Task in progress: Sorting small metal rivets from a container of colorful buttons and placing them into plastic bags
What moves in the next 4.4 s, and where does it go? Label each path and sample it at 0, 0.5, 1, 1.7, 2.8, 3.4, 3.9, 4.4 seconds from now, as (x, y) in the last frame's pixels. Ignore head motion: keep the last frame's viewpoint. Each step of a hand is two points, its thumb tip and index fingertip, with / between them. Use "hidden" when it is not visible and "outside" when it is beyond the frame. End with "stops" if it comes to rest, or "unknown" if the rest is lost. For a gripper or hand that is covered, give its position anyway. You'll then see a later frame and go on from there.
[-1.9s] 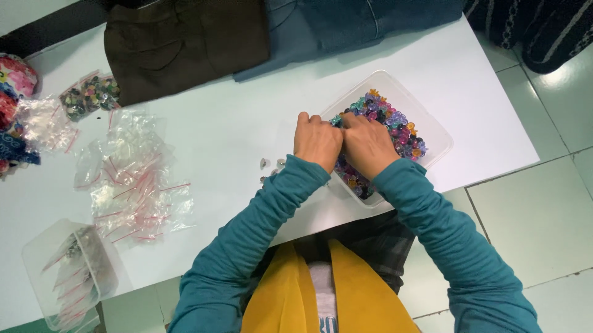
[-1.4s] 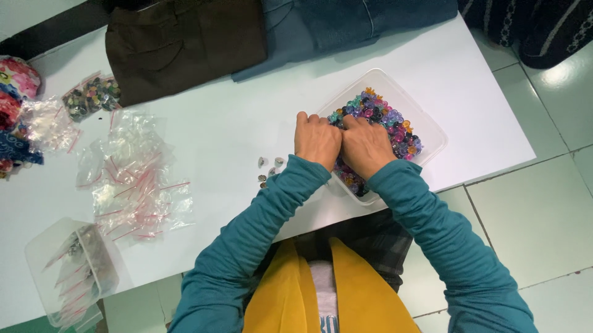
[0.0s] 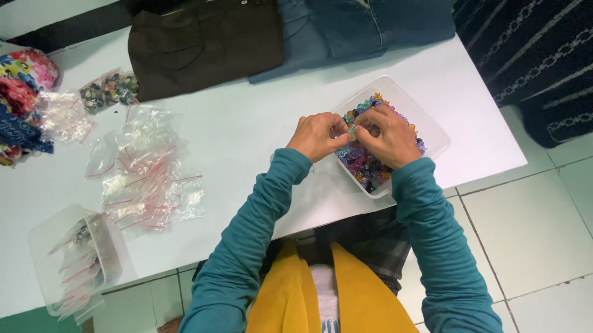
small metal rivet: (351, 135) (312, 130) (280, 193) (281, 187) stops
small metal rivet: hidden (365, 122) (292, 185) (289, 187) hidden (286, 185) stops
left hand: (348, 136)/(344, 135) (304, 136)/(299, 134) (269, 196)/(266, 196) (267, 190)/(259, 182) (342, 175)/(340, 169) (355, 162)/(358, 167) (356, 167)/(356, 164) (360, 164)/(356, 162)
right hand: (354, 124)/(357, 124) (363, 118)/(365, 118) (290, 182)/(288, 181) (282, 184)/(279, 182) (363, 187)/(355, 176) (383, 169)/(374, 165) (374, 173)/(372, 172) (365, 177)/(369, 175)

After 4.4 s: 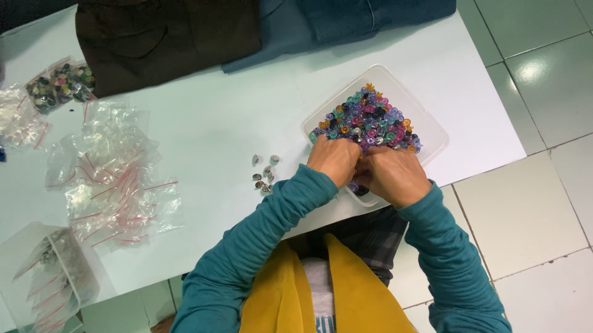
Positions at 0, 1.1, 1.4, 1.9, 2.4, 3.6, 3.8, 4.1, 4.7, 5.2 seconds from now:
small clear zip bag with red seal: hidden hidden hidden (164, 238) (176, 231) (222, 132) (222, 133) (229, 133) (223, 138) (200, 129)
small metal rivet: hidden (249, 151) (245, 153) (240, 161) (240, 161) hidden hidden hidden hidden hidden
small metal rivet: hidden (260, 156) (251, 158) (247, 166) (247, 166) hidden hidden hidden hidden hidden
left hand: (352, 165)/(349, 163) (251, 154)/(245, 153) (244, 159)/(240, 155) (162, 250)/(164, 246) (170, 214)/(184, 214) (228, 128)/(220, 131) (225, 129)/(216, 134) (235, 132)/(222, 137) (247, 147)/(233, 115) (222, 141)/(203, 111)
right hand: (358, 180)/(363, 177) (271, 154)/(270, 151) (261, 153)/(258, 146) (177, 232)/(167, 218) (183, 253)/(182, 252) (217, 141)/(215, 126) (220, 145)/(225, 123) (223, 147)/(227, 131) (225, 149)/(223, 149) (246, 168)/(237, 151)

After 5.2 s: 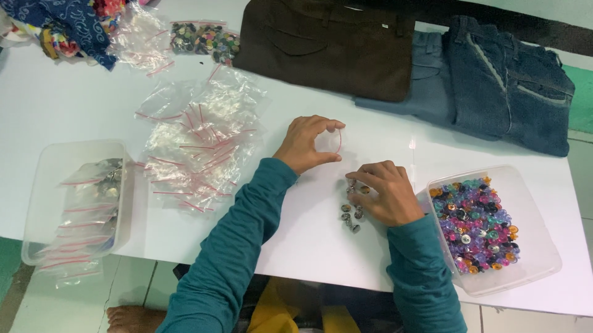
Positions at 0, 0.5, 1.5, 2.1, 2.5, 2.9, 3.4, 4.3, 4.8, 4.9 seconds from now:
small clear zip bag with red seal: (329, 141) (337, 155) (334, 149) (350, 171) (341, 159) (343, 161) (347, 171) (338, 156) (351, 177) (348, 168)
left hand: (342, 161)/(342, 127) (347, 176)/(351, 143) (345, 170)/(348, 135) (359, 193)/(365, 160) (349, 181)/(355, 146) (349, 183)/(356, 148) (353, 193)/(362, 160) (346, 179)/(352, 145) (357, 199)/(367, 166) (355, 191)/(363, 157)
right hand: (350, 196)/(350, 177) (352, 181)/(353, 172) (361, 199)/(360, 185) (363, 176)/(363, 168) (354, 208)/(349, 196) (348, 208)/(342, 201) (367, 175)/(365, 168) (355, 224)/(355, 218) (367, 182)/(369, 169) (368, 184)/(370, 172)

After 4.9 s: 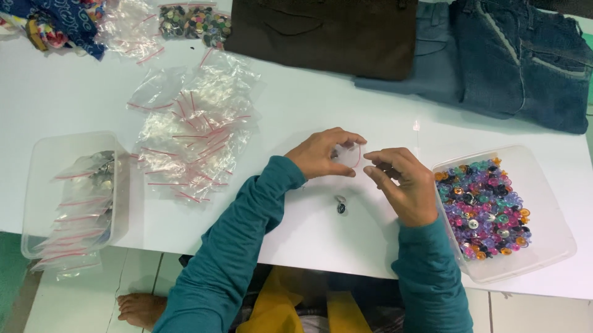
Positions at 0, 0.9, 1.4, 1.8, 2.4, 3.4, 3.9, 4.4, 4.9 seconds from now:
small clear zip bag with red seal: (347, 154) (347, 151) (355, 141) (367, 153) (368, 158) (369, 163) (354, 158) (234, 177) (81, 175)
left hand: (353, 178)/(362, 142) (355, 174)/(362, 137) (371, 161)/(360, 123) (383, 164)/(370, 130) (366, 142)/(369, 126) (370, 152)/(370, 146) (354, 154)/(354, 149) (148, 195)/(134, 178) (70, 199)/(54, 186)
right hand: (366, 170)/(368, 157) (362, 173)/(361, 166) (378, 160)/(386, 139) (375, 159)/(374, 147) (381, 158)/(386, 135) (359, 166)/(361, 162) (341, 164)/(344, 164) (224, 185)/(228, 181) (63, 167)/(52, 157)

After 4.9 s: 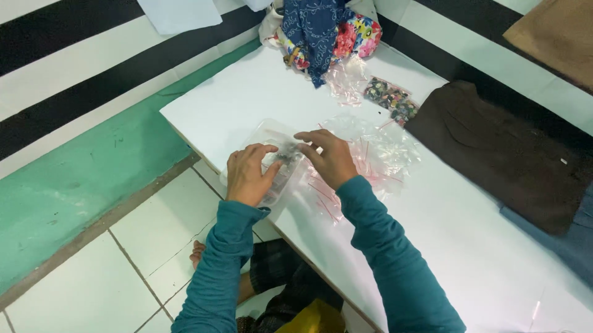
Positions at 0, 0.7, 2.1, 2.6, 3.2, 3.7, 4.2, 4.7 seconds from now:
small clear zip bag with red seal: (290, 153) (303, 161) stops
left hand: (279, 164)/(276, 150) (462, 298)/(476, 283) outside outside outside outside outside outside
right hand: (299, 145)/(297, 136) outside/(468, 325) outside outside outside outside outside outside

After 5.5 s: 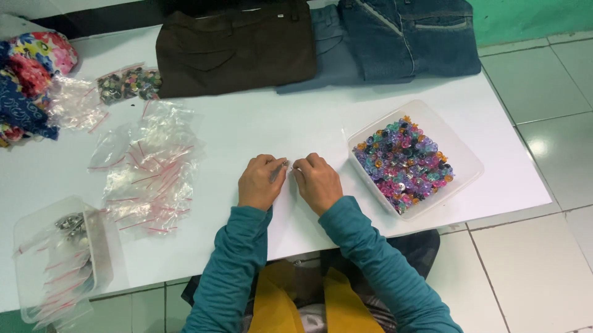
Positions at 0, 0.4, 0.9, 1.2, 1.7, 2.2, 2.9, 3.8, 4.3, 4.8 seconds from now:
left hand: (284, 168)/(283, 160) (301, 157)/(307, 147) (384, 179)/(385, 177) (380, 154)/(388, 150) (376, 161)/(386, 155) (383, 163)/(388, 154) (382, 153)/(396, 142) (383, 151)/(404, 138) (381, 141)/(402, 126) (383, 138)/(400, 126)
right hand: (297, 171)/(297, 168) (329, 179)/(324, 173) (417, 180)/(404, 177) (428, 161)/(414, 147) (415, 167)/(397, 160) (416, 169)/(397, 162) (410, 160)/(402, 149) (431, 154)/(418, 145) (423, 164)/(397, 141) (418, 161)/(398, 146)

